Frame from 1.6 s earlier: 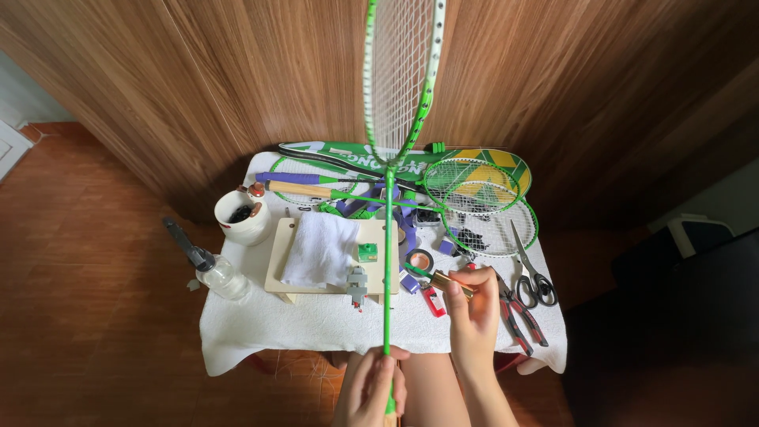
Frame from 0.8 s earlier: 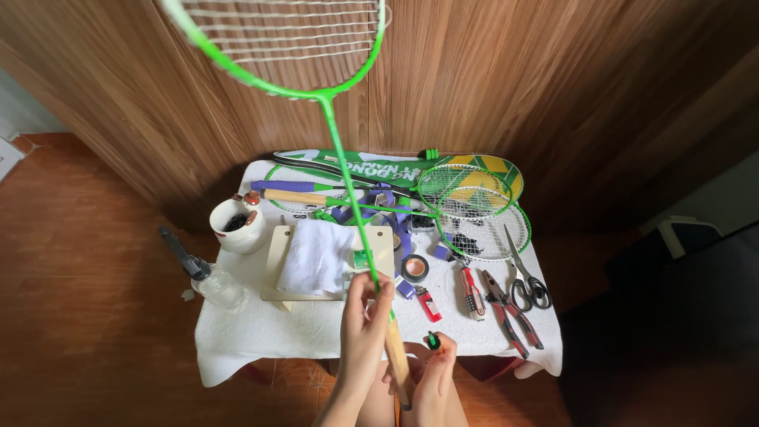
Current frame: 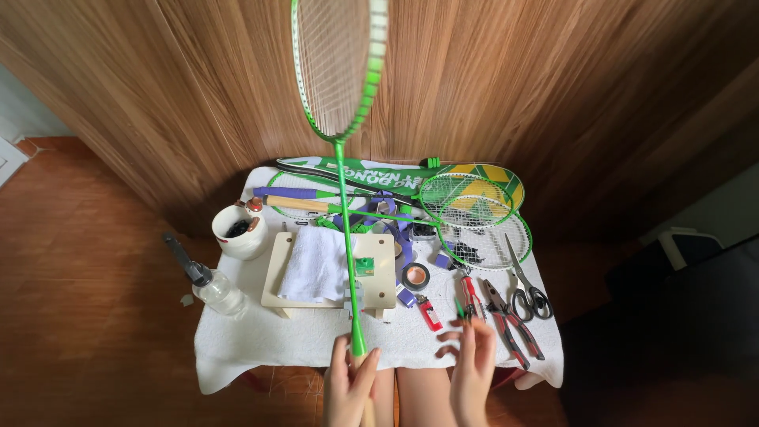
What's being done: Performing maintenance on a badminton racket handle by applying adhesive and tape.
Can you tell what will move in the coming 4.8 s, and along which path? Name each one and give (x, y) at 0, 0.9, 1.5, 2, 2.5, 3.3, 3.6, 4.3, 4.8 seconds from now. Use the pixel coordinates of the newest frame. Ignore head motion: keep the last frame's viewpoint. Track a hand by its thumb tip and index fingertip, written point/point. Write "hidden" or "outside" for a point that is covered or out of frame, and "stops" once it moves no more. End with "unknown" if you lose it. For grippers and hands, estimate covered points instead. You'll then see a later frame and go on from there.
green and white badminton racket with bare wooden handle: (339, 152) (409, 184) (407, 184) (406, 187) (411, 192) (412, 193) (406, 190) (323, 188) (319, 187)
green nail polish brush with gold cap: (465, 320) (432, 284) (426, 298) (443, 279) (437, 279) (437, 280) (442, 275) (367, 253) (367, 253)
left hand: (378, 354)/(367, 341) (377, 394)/(363, 376) (373, 396)/(358, 379) (373, 403)/(361, 387) (372, 406)/(370, 395) (370, 408)/(370, 397) (371, 407)/(367, 392) (338, 397)/(335, 390) (338, 397)/(335, 391)
right hand: (470, 330)/(466, 322) (423, 286)/(447, 283) (417, 297)/(441, 293) (454, 282)/(461, 281) (442, 280)/(451, 283) (440, 283)/(451, 284) (445, 279)/(454, 282) (376, 261)/(359, 232) (375, 258)/(353, 234)

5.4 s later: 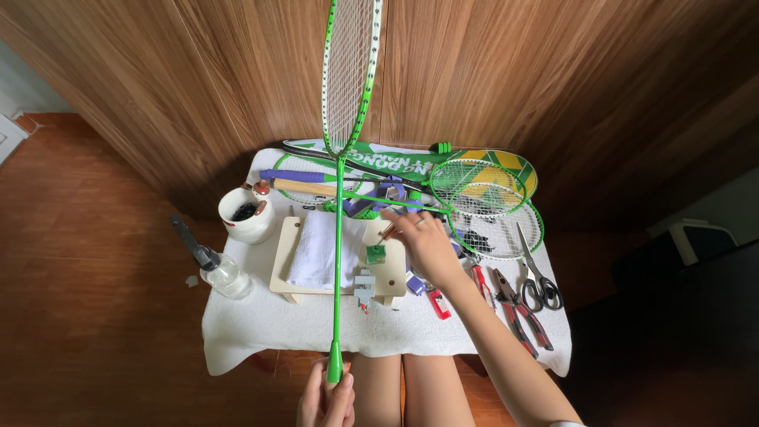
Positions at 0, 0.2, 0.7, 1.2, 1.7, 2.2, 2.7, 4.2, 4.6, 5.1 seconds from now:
green and white badminton racket with bare wooden handle: (340, 168) (347, 169) (407, 165) (409, 165) (413, 165) (406, 165) (404, 165) (413, 164) (423, 160) (417, 159)
green nail polish brush with gold cap: (388, 231) (416, 220) (430, 295) (424, 303) (427, 304) (427, 308) (425, 308) (434, 310) (432, 301) (425, 305)
left hand: (350, 379)/(345, 370) (358, 378)/(356, 373) (387, 384)/(380, 364) (388, 382)/(382, 365) (388, 382)/(382, 362) (388, 384)/(380, 368) (386, 387)/(380, 372) (389, 382)/(377, 363) (385, 381)/(366, 355) (384, 380)/(366, 358)
right hand: (397, 238)/(384, 211) (422, 227)/(421, 217) (424, 299)/(442, 291) (419, 306)/(433, 298) (421, 307)/(435, 299) (422, 309)/(437, 304) (418, 310)/(432, 301) (429, 315)/(441, 305) (426, 306)/(443, 300) (422, 309)/(440, 306)

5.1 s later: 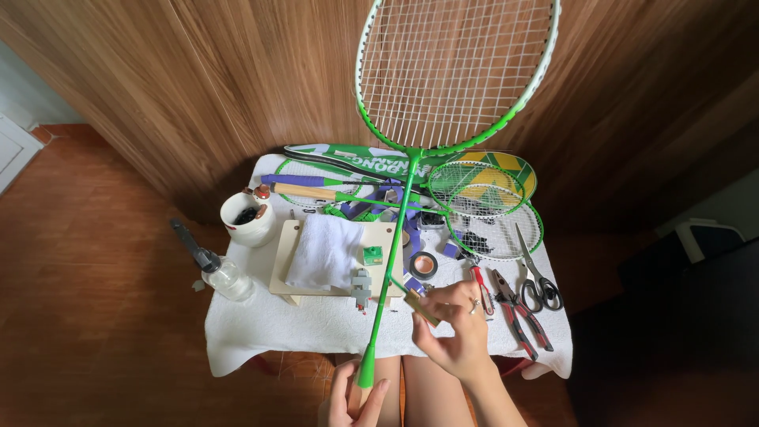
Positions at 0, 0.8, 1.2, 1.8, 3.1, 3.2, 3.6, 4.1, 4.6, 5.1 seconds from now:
green and white badminton racket with bare wooden handle: (413, 163) (409, 162) (413, 155) (415, 153) (435, 159) (435, 158) (438, 158) (412, 153) (425, 153) (419, 153)
green nail polish brush with gold cap: (420, 307) (430, 315) (435, 300) (433, 307) (438, 320) (439, 309) (443, 328) (445, 305) (441, 327) (443, 307)
left hand: (383, 383)/(365, 362) (383, 384)/(364, 361) (371, 380)/(354, 360) (372, 383)/(355, 363) (376, 384)/(355, 367) (375, 385)/(356, 366) (377, 383)/(358, 365) (370, 384)/(377, 364) stops
right hand: (417, 311)/(434, 308) (427, 318)/(439, 308) (428, 304)/(445, 297) (428, 309)/(446, 302) (435, 324)/(451, 316) (435, 316)/(453, 307) (440, 334)/(457, 324) (443, 314)/(462, 307) (438, 328)/(454, 321) (448, 313)/(455, 302)

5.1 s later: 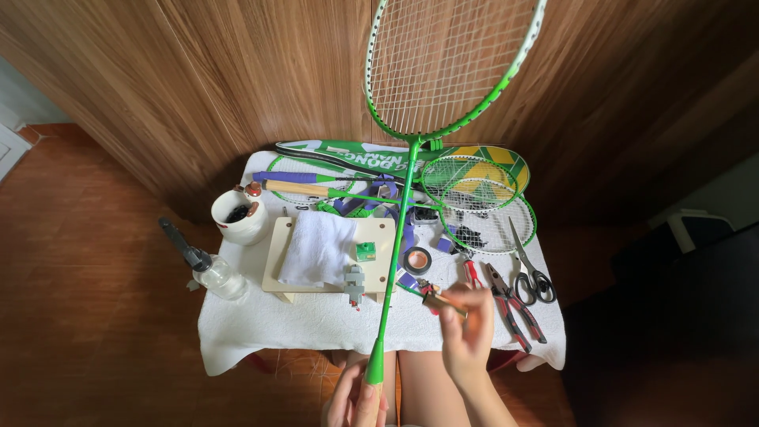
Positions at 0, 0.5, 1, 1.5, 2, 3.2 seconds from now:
green and white badminton racket with bare wooden handle: (414, 151) (412, 151) (408, 152) (400, 152) (402, 153) (386, 153)
green nail polish brush with gold cap: (439, 302) (439, 290) (439, 292) (429, 293) (430, 285) (405, 309)
left hand: (368, 379)/(376, 364) (366, 382)/(377, 366) (363, 384)/(375, 368) (359, 385)/(376, 367) (358, 384)/(374, 369) (369, 387)/(354, 368)
right hand: (443, 308)/(450, 298) (447, 289)/(448, 289) (449, 289)/(445, 291) (439, 290)/(436, 291) (439, 284)/(437, 283) (400, 312)/(417, 308)

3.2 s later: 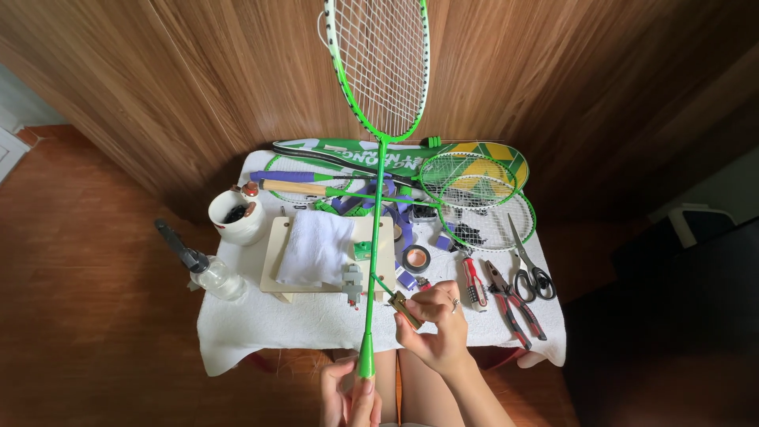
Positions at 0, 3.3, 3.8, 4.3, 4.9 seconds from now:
green and white badminton racket with bare wooden handle: (383, 151) (322, 154) (338, 147) (374, 130) (406, 130)
green nail polish brush with gold cap: (403, 308) (370, 236) (384, 224) (444, 271) (436, 288)
left hand: (368, 386)/(353, 367) (337, 391)/(343, 382) (342, 381)/(348, 373) (364, 361)/(368, 354) (380, 368)/(387, 367)
right hand: (398, 311)/(414, 307) (379, 239)/(355, 214) (386, 228)/(382, 214) (457, 264)/(448, 265) (444, 285)/(441, 281)

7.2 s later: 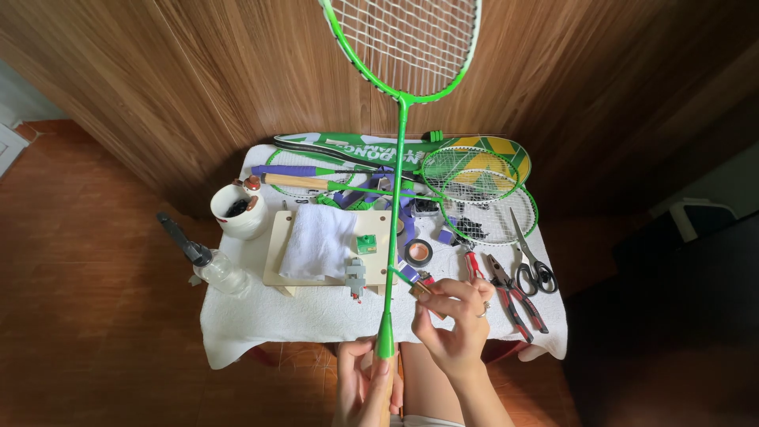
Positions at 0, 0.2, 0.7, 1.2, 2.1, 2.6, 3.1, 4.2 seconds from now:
green and white badminton racket with bare wooden handle: (403, 113) (403, 113) (390, 111) (385, 107) (392, 104) (381, 104) (379, 102) (362, 107)
green nail polish brush with gold cap: (425, 295) (439, 295) (440, 289) (431, 307) (436, 302) (431, 317) (428, 315) (467, 297)
left hand: (384, 363)/(375, 346) (384, 364)/(377, 346) (394, 367)/(384, 349) (398, 362)/(383, 347) (400, 364)/(386, 351) (395, 359)/(383, 348) (394, 360)/(382, 347) (385, 346)/(385, 357)
right hand: (420, 303)/(431, 299) (431, 300)/(445, 297) (434, 295)/(446, 290) (435, 307)/(442, 301) (437, 304)/(447, 298) (433, 317)/(443, 311) (428, 315)/(438, 313) (475, 300)/(480, 292)

